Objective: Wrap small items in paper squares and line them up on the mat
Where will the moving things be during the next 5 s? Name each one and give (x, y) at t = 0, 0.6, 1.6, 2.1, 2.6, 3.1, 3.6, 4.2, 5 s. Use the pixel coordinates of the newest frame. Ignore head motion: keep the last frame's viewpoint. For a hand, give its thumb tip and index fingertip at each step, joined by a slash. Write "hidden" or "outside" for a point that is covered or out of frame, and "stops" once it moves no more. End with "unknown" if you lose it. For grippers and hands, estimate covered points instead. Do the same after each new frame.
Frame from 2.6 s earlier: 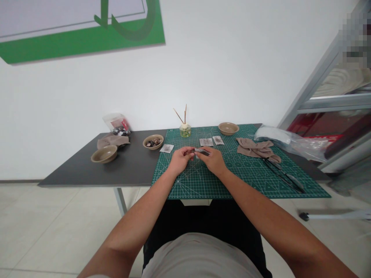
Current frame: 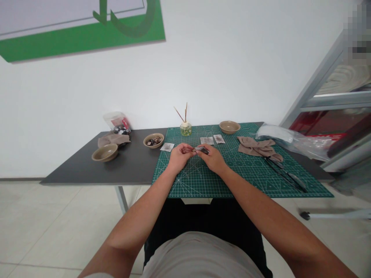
small gray-white paper square: (199, 150) (199, 150) (200, 151) (198, 163) (198, 163) (198, 165) (195, 163) stops
small dark bead: (192, 150) (192, 149) (192, 150) (188, 146) (193, 153) hidden hidden (189, 164) (190, 163)
left hand: (196, 153)/(192, 150) (196, 154)/(190, 149) (196, 154)/(189, 149) (191, 149)/(185, 146) (194, 159)/(197, 153) (197, 165)/(200, 163) (195, 167)/(197, 161) (193, 166)/(194, 161) (195, 165)/(194, 160)
right hand: (198, 152)/(197, 150) (198, 153)/(197, 150) (198, 152)/(197, 151) (198, 151)/(202, 142) (195, 155)/(196, 152) (200, 162)/(197, 159) (199, 163)/(198, 162) (197, 165)/(196, 166) (199, 164)/(197, 163)

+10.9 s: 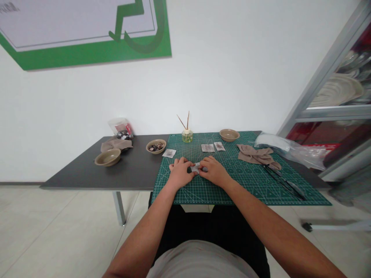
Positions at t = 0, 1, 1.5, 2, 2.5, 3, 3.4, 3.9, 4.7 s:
small gray-white paper square: (196, 168) (200, 167) (200, 162) (194, 163) (192, 160) stops
small dark bead: (190, 169) (190, 168) (189, 167) (187, 164) (186, 163) (187, 164) (187, 161) stops
left hand: (196, 173)/(195, 167) (196, 172)/(195, 168) (192, 169)/(193, 167) (191, 166)/(191, 165) (191, 165)/(190, 166) (191, 166)/(190, 167) (192, 162)/(190, 163) stops
right hand: (199, 170)/(200, 171) (200, 172)/(201, 164) (202, 164)/(202, 163) (198, 168)/(190, 163) (198, 169)/(188, 161) (197, 167)/(189, 159) (197, 165)/(189, 156) stops

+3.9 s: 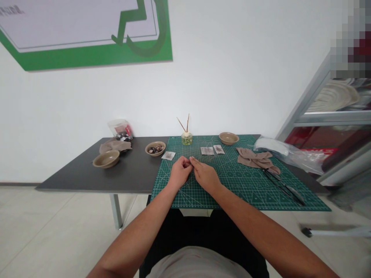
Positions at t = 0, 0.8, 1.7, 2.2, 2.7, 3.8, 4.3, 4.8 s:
small gray-white paper square: (192, 160) (193, 161) (198, 161) (194, 163) (193, 162) (194, 164) (195, 165) (195, 168)
right hand: (196, 168)/(188, 158) (196, 168)/(190, 158) (201, 165)/(196, 156) (198, 166)/(191, 158) (197, 169)/(190, 159) (198, 167)/(191, 161) stops

